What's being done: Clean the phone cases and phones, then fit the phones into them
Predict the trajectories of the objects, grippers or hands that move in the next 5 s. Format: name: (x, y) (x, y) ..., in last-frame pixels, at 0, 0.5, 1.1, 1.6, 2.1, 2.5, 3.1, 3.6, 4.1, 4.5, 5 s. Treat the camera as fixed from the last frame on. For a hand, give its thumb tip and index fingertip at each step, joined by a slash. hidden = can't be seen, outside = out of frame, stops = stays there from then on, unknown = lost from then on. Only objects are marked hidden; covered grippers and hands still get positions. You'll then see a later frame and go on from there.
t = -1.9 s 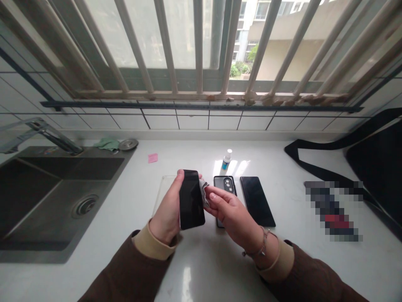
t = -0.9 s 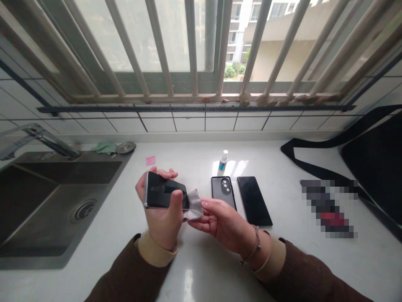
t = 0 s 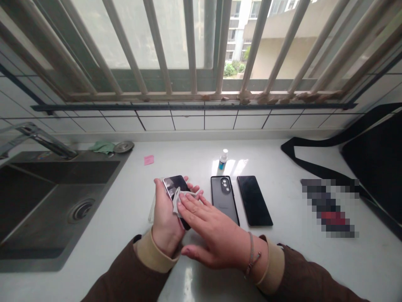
pink smartphone: (179, 197) (185, 193) (198, 210) (195, 228) (194, 214) (195, 224) (197, 214) (194, 209) (183, 205) (183, 206) (183, 201)
gray cleaning cloth: (183, 200) (183, 196) (202, 200) (200, 192) (210, 193) (198, 193) (196, 184) (190, 196) (185, 203) (190, 210) (186, 208)
left hand: (159, 179)/(186, 180) (176, 173)/(189, 183) (206, 189)/(209, 187) (217, 204)/(222, 208) (211, 195)/(213, 190) (213, 199)/(215, 198) (200, 184)/(208, 190) (197, 181)/(198, 189) (190, 178)/(191, 188) (185, 173)/(186, 183) (173, 171)/(183, 181)
right hand: (182, 257)/(175, 206) (187, 237)/(179, 200) (198, 218)/(193, 185) (216, 200)/(201, 187) (218, 187)/(204, 183) (213, 198)/(200, 187) (204, 204)/(194, 187) (200, 211)/(188, 196) (193, 225)/(184, 216) (190, 226)/(181, 204) (198, 216)/(187, 204)

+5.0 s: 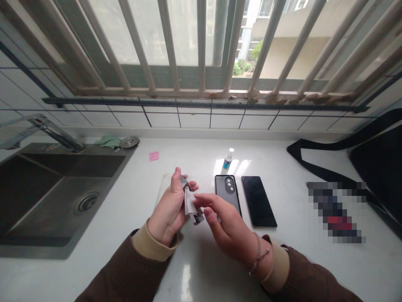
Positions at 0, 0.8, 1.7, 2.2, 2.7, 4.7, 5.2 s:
pink smartphone: (188, 197) (184, 192) (186, 193) (190, 185) (183, 182) hidden (203, 204)
gray cleaning cloth: (192, 204) (191, 206) (200, 200) (209, 211) (216, 188) (200, 198) (209, 178)
left hand: (179, 167)/(189, 178) (170, 168)/(181, 177) (178, 168)/(187, 177) (197, 196)/(196, 164) (165, 167)/(193, 168) unknown
right hand: (204, 213)/(193, 200) (198, 225)/(189, 220) (203, 213)/(200, 209) (216, 186)/(207, 184) (224, 181)/(222, 183) (210, 216)/(198, 204) (210, 204)/(203, 183)

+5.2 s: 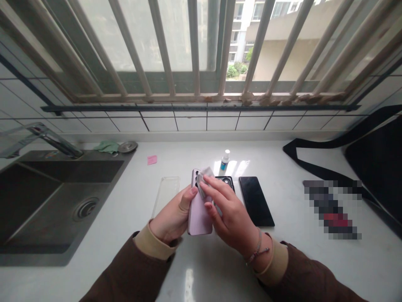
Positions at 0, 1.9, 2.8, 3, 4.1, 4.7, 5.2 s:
pink smartphone: (200, 206) (180, 185) (163, 189) (166, 192) (188, 184) (181, 180) (181, 180)
gray cleaning cloth: (205, 180) (192, 202) (182, 218) (182, 221) (194, 264) (204, 284) (206, 285)
black-rimmed translucent phone case: (226, 185) (226, 185) (226, 185) (226, 185) (226, 185) (225, 199) (209, 193)
clear phone case: (166, 194) (166, 194) (166, 194) (173, 189) hidden hidden hidden
left hand: (200, 186)/(213, 183) (187, 176)/(178, 176) (173, 189)/(154, 189) (176, 190)/(160, 193) (198, 186)/(180, 185) (213, 196)/(210, 196) (200, 179)/(200, 176)
right hand: (206, 205)/(199, 185) (199, 204)/(193, 199) (193, 221)/(188, 215) (192, 226)/(187, 217) (215, 255)/(204, 247) (230, 292)/(210, 284) (225, 272)/(210, 267)

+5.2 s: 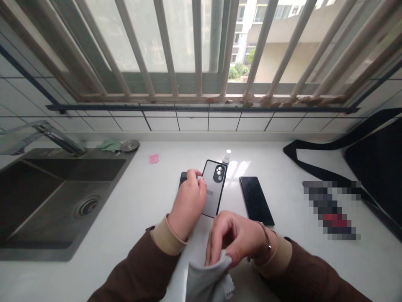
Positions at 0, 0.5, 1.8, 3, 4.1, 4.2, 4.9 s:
gray cleaning cloth: (207, 279) (232, 181) (210, 185) (213, 181) (204, 191) (209, 188) (213, 185)
black-rimmed translucent phone case: (212, 189) (199, 182) (214, 194) (218, 201) (211, 189) (212, 192) (214, 189)
left hand: (201, 178)/(201, 175) (198, 177)/(205, 173) (207, 179)/(220, 176) (214, 183)/(219, 179) (200, 174)/(216, 180) (204, 177)/(216, 178) (206, 178)/(211, 173)
right hand: (227, 267)/(211, 263) (238, 172)/(235, 173) (219, 195)/(202, 185) (226, 191)/(210, 178) (213, 202)/(196, 198) (215, 199)/(198, 192) (225, 191)/(209, 187)

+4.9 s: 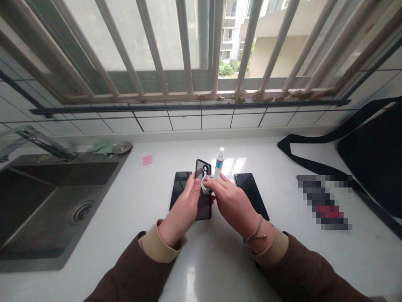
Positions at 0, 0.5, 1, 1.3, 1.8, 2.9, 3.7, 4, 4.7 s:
gray cleaning cloth: (207, 185) (194, 202) (213, 180) (208, 180) (195, 209) (198, 209) (201, 193) (201, 202) (231, 169)
black-rimmed translucent phone case: (202, 190) (187, 178) (201, 188) (203, 190) hidden (193, 185) (193, 185) (196, 185) (206, 203)
left hand: (199, 178)/(205, 173) (180, 173)/(188, 168) (192, 176)/(201, 173) (197, 179)/(205, 172) unknown
right hand: (219, 190)/(202, 186) (203, 204)/(192, 204) (218, 178)/(213, 175) (217, 184)/(207, 179) (203, 209)/(192, 211) (203, 206)/(196, 213) (209, 195)/(199, 198) (206, 200)/(200, 204) (234, 171)/(231, 172)

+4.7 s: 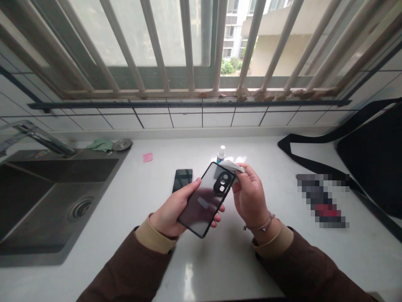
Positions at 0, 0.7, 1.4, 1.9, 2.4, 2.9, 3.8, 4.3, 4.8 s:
gray cleaning cloth: (232, 167) (222, 169) (206, 187) (201, 197) (197, 201) (200, 206) (208, 185) (207, 190) (192, 200)
black-rimmed translucent phone case: (207, 200) (205, 194) (190, 185) (180, 181) (188, 175) (180, 173) (186, 182) (181, 180) (181, 180)
left hand: (201, 178)/(222, 196) (197, 176)/(219, 184) (183, 170)/(196, 173) (170, 168)/(185, 169) (207, 193)/(187, 161) (200, 178)/(171, 160) (193, 172)/(184, 168) (191, 170)/(194, 173) (163, 167)/(194, 176)
right hand: (235, 169)/(232, 170) (224, 174)/(222, 171) (205, 188)/(204, 187) (202, 192)/(203, 191) (196, 199)/(201, 202) (198, 200)/(204, 200) (209, 188)/(206, 186) (208, 188)/(203, 187) (201, 207)/(191, 207)

